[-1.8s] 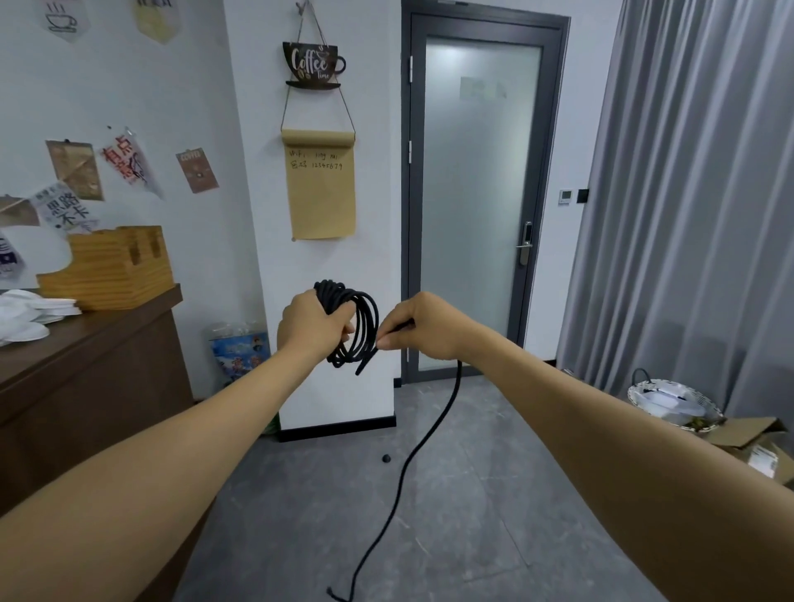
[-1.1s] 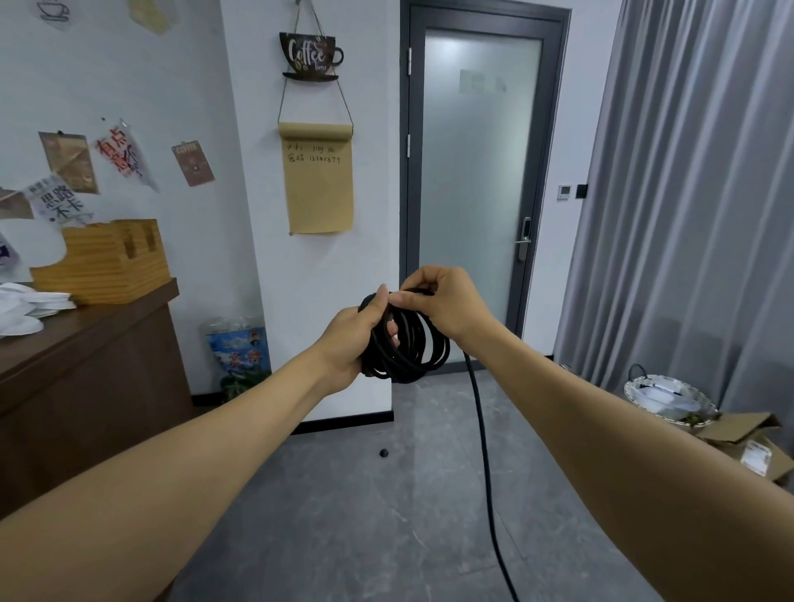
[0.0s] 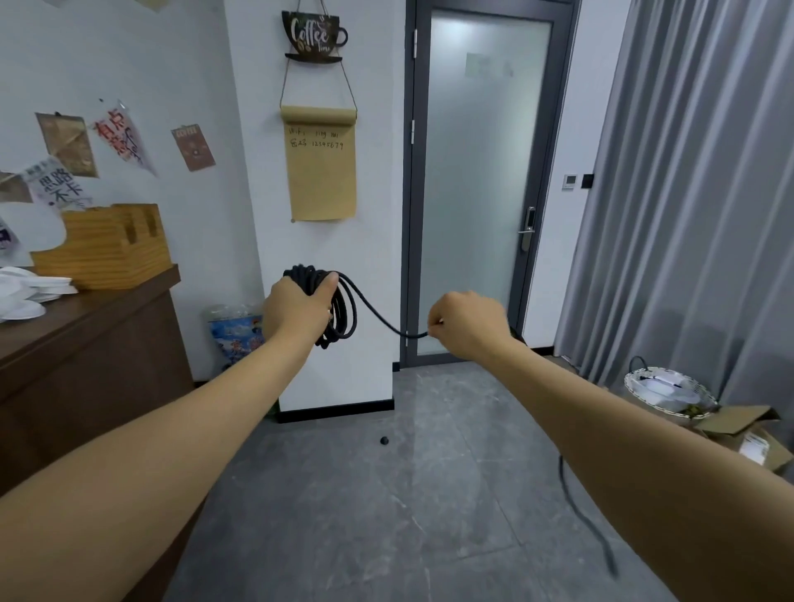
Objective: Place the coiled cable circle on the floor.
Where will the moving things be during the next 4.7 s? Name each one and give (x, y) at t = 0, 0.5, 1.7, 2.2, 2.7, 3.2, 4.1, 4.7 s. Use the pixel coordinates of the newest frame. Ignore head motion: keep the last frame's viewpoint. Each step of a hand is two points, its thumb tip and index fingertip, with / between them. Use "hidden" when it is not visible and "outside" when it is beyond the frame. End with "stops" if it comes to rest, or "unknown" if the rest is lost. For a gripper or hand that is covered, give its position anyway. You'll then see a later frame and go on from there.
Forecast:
long black cable coil: (323, 305) (395, 330) (404, 325) (399, 320) (324, 299) (336, 290) (416, 358) (446, 348)
left hand: (331, 268)/(317, 297) (386, 275)/(397, 314) (406, 315)/(395, 310) (397, 304)/(384, 303) (325, 273)/(312, 279) (348, 264)/(330, 285) (422, 268)/(411, 329) (474, 361)/(439, 320)
right hand: (441, 324)/(434, 330) (383, 300)/(387, 304) (435, 286)/(445, 297) (439, 300)/(446, 314) (499, 298)/(489, 303) (399, 325)/(395, 328) (412, 336)/(405, 309) (452, 318)/(455, 317)

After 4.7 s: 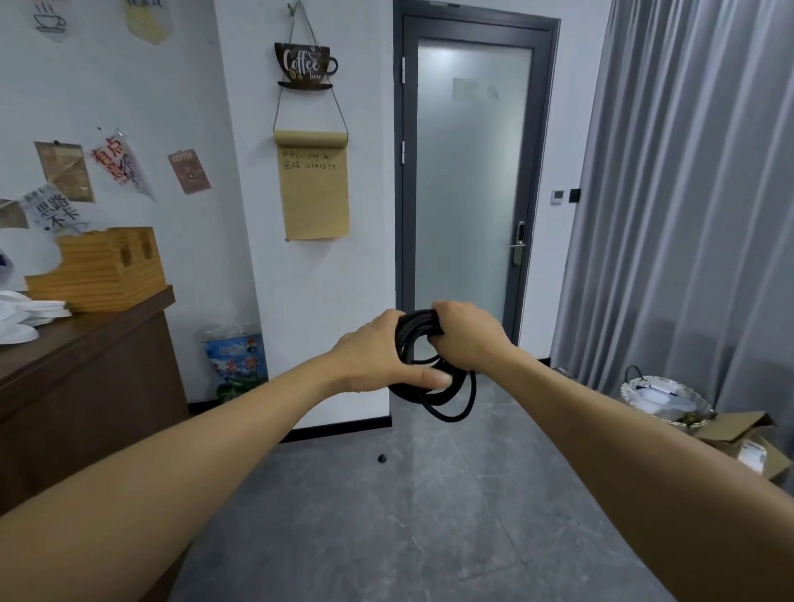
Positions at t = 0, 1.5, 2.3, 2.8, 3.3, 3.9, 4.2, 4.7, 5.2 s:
long black cable coil: (431, 360) (389, 347) (415, 341) (404, 342) (419, 345) (387, 322) (382, 318) (357, 317) (367, 315)
left hand: (455, 370)/(424, 332) (399, 320)/(383, 328) (417, 309)/(406, 323) (408, 311)/(398, 330) (427, 314)/(422, 331) (394, 291)/(376, 310) (393, 290)/(368, 304) (357, 296)/(337, 296) (370, 295)/(351, 302)
right hand: (436, 331)/(439, 330) (410, 322)/(423, 314) (423, 314)/(412, 322) (421, 306)/(394, 328) (412, 341)/(413, 342) (393, 326)/(407, 342) (394, 327)/(396, 329) (384, 309)/(384, 317) (409, 294)/(423, 305)

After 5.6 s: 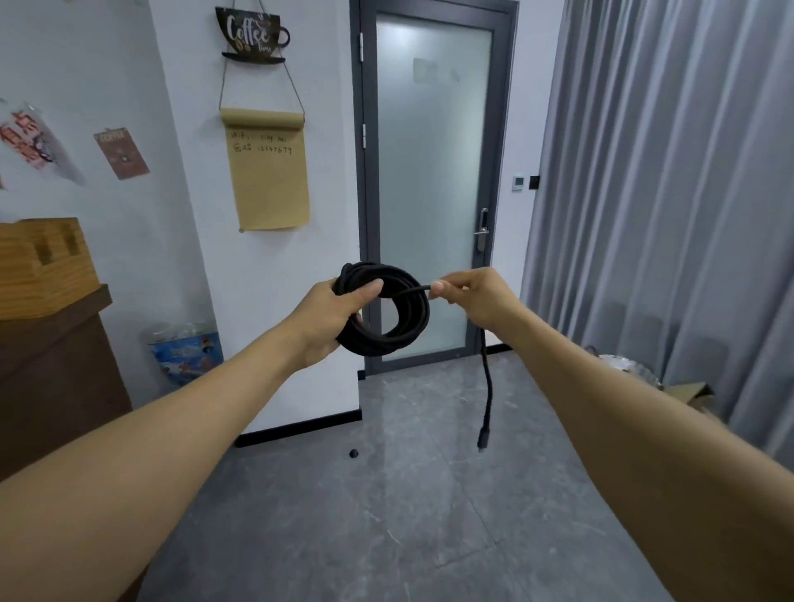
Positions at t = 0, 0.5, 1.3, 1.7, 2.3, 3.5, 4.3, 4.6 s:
long black cable coil: (382, 309) (419, 289) (439, 301) (422, 287) (409, 280) (439, 265) (423, 283) (424, 282)
left hand: (381, 285)/(382, 293) (412, 260)/(412, 276) (437, 274)/(432, 281) (422, 262)/(408, 265) (408, 253)/(395, 254) (428, 242)/(427, 255) (412, 262)/(417, 287) (413, 262)/(419, 274)
right hand: (428, 282)/(426, 296) (463, 256)/(437, 285) (446, 294)/(445, 300) (420, 280)/(424, 295) (440, 277)/(436, 289) (469, 241)/(462, 282) (442, 281)/(438, 287) (442, 278)/(442, 281)

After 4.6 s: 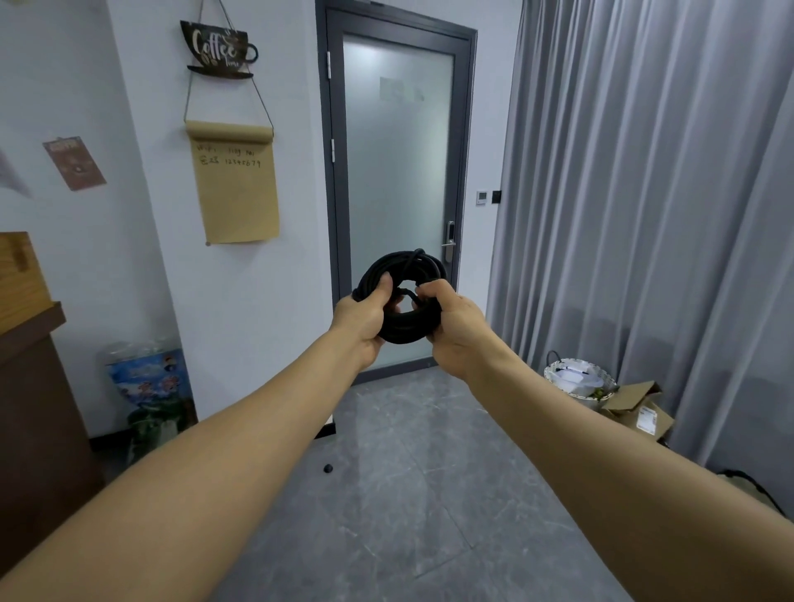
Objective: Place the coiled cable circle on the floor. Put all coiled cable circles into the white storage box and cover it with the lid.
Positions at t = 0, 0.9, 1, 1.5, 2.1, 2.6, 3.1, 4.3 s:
long black cable coil: (401, 297) (403, 325) (397, 328) (399, 337) (393, 370) (383, 385) (375, 407) outside
left hand: (390, 278)/(395, 288) (407, 303)/(402, 315) (404, 307)/(400, 320) (402, 345)/(400, 334) (394, 375)/(381, 370) (378, 402)/(377, 393) (373, 397)/(358, 403) outside
right hand: (417, 292)/(417, 295) (409, 340)/(406, 330) (402, 343)/(402, 334) (419, 321)/(419, 342) (412, 353)/(416, 372) (401, 367)/(414, 384) (391, 390)/(399, 404) outside

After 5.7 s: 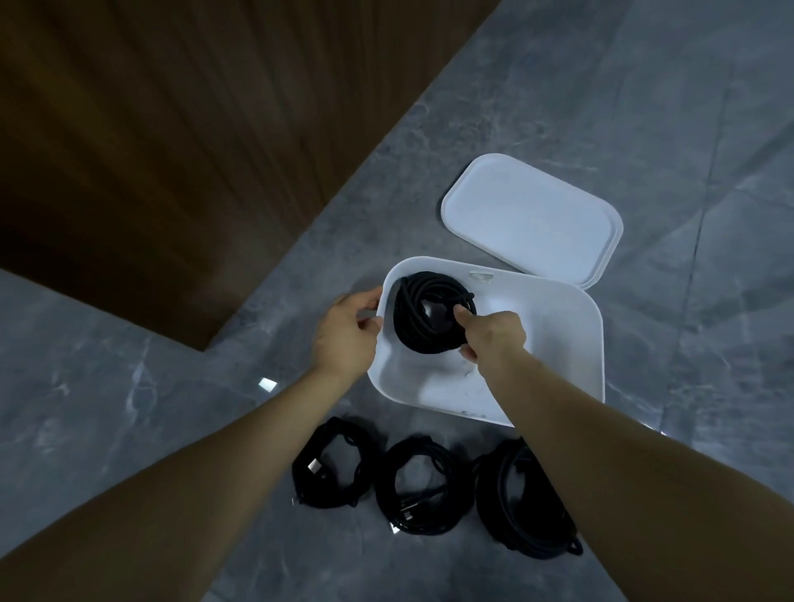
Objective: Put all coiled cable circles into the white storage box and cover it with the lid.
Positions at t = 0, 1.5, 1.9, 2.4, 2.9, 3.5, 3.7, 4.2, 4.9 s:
small black cable coil with silver plug: (336, 463) (339, 462) (304, 417) (434, 296) (435, 304) stops
thick black cable coil: (527, 499) (527, 499) (527, 499) (527, 499) (527, 499) (527, 499) (527, 499) (530, 500) (663, 433)
left hand: (373, 316)/(385, 288) (319, 462)/(291, 455) (278, 413)/(260, 427) (406, 294)/(391, 274) (413, 307)/(405, 280) (457, 374)/(447, 341) (488, 435)/(471, 411) (513, 486)/(481, 471) (661, 412)/(607, 390)
right hand: (458, 307)/(474, 334) (366, 469)/(370, 435) (337, 412)/(352, 406) (473, 295)/(483, 291) (453, 304)/(459, 315) (506, 342)/(510, 326) (545, 395)/(548, 385) (560, 500)/(571, 498) (696, 429)/(719, 454)

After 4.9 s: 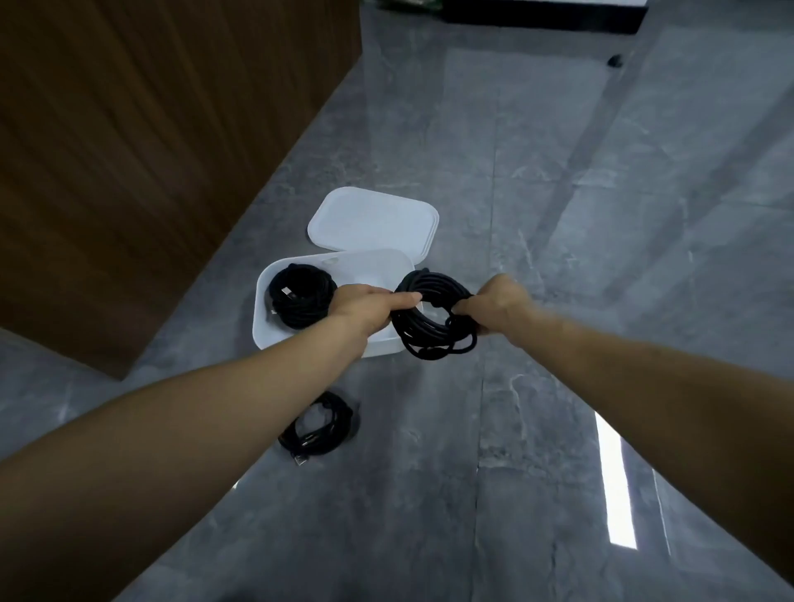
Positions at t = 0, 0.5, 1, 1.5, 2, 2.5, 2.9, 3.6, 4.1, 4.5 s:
thick black cable coil: (433, 314) (375, 274) (377, 278) (381, 284) (376, 288) (376, 288) (376, 288) (376, 288) (376, 288) hidden
medium black cable coil: (315, 425) (315, 425) (315, 425) (315, 425) (315, 425) (319, 418) (314, 423) (338, 308) (379, 264) (383, 281)
left hand: (422, 299)/(402, 301) (357, 276)/(349, 280) (357, 286)/(353, 292) (374, 296)/(348, 285) (336, 313)/(326, 287) (328, 438)/(315, 408) (297, 434)/(282, 426) (316, 319)/(298, 301) (359, 267)/(347, 257) (363, 283)/(352, 271)
right hand: (456, 308)/(469, 317) (399, 264)/(409, 272) (417, 265)/(417, 256) (421, 278)/(414, 270) (385, 285)/(383, 280) (350, 411)/(346, 396) (336, 439)/(337, 431) (368, 317)/(378, 314) (403, 265)/(410, 274) (407, 279)/(416, 282)

